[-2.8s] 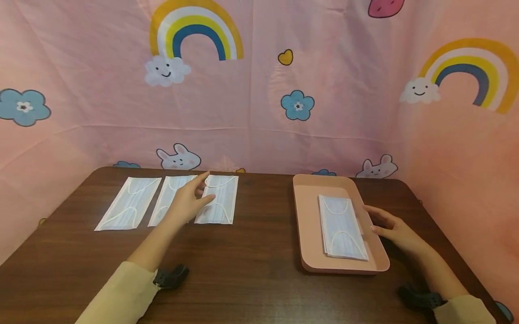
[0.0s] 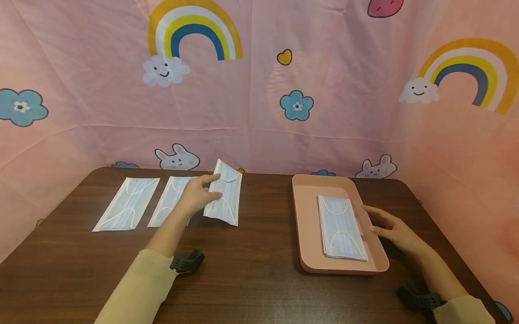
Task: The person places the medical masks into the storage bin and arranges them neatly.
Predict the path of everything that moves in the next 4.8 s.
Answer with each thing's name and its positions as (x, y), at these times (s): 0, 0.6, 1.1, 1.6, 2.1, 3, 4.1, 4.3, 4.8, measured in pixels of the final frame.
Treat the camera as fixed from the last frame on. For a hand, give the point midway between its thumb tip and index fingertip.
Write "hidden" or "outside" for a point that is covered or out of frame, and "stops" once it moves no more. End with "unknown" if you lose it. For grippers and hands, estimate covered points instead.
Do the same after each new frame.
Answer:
light blue medical mask: (224, 193) (243, 192) (271, 194) (298, 199) (321, 205) (341, 219) (343, 227) stops
left hand: (213, 184) (231, 183) (258, 184) (286, 190) (308, 196) (329, 207) (327, 222) stops

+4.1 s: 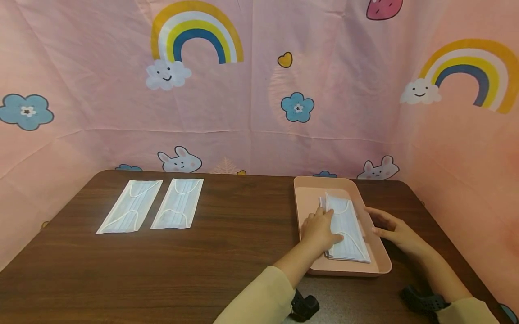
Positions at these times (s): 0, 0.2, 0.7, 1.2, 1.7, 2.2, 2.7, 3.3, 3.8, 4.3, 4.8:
left hand: (329, 223) (329, 224) (329, 222) (331, 216) (325, 218) (293, 213) (247, 208) (193, 188) (174, 181) (163, 183) (161, 191)

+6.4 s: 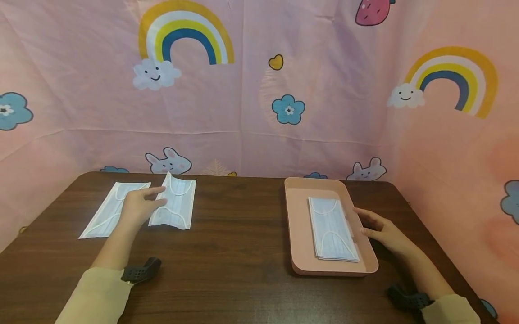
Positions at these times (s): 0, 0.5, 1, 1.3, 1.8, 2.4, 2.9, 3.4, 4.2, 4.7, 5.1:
light blue medical mask: (174, 202) (175, 198) (186, 196) (195, 195) (219, 195) (253, 200) (282, 206) (311, 209) (330, 216) (335, 225) (335, 228)
left hand: (157, 194) (157, 190) (167, 189) (175, 187) (201, 188) (234, 192) (263, 197) (292, 200) (311, 206) (317, 217) (316, 222)

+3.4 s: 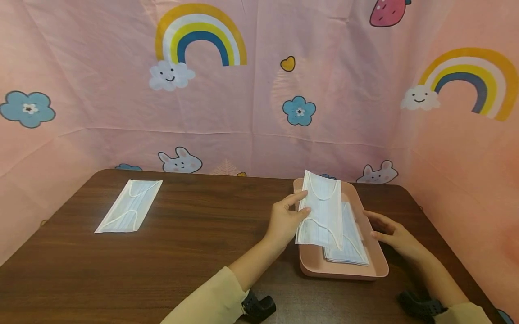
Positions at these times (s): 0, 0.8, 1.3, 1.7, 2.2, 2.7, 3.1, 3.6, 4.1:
light blue medical mask: (320, 211) (340, 218) (345, 228) stops
left hand: (302, 201) (321, 208) (326, 218) (325, 223) (324, 229) (327, 226) (330, 216) (313, 207) (285, 200)

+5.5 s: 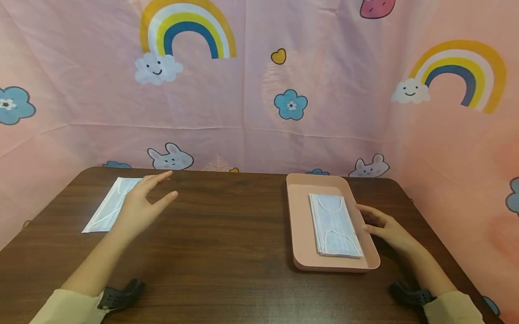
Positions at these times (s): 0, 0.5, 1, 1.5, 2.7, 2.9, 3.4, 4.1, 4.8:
left hand: (167, 182) (132, 178) (107, 185) (93, 194) (100, 200) (100, 201) (98, 201) (100, 201) (104, 202)

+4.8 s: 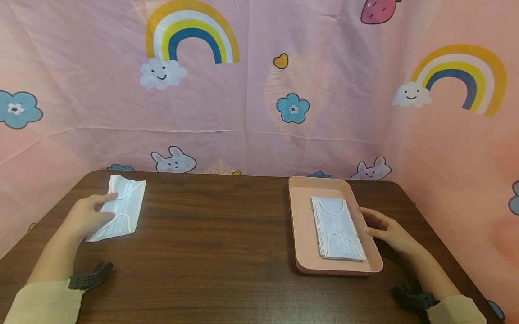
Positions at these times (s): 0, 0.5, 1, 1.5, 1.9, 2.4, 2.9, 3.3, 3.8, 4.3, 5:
light blue medical mask: (118, 209) (129, 202) (147, 194) (167, 191) (182, 192) (208, 192) (237, 193) (262, 192) (291, 201) (316, 208) (334, 216)
left hand: (108, 204) (116, 197) (133, 187) (153, 183) (168, 184) (194, 185) (222, 187) (247, 185) (276, 194) (299, 199) (316, 206)

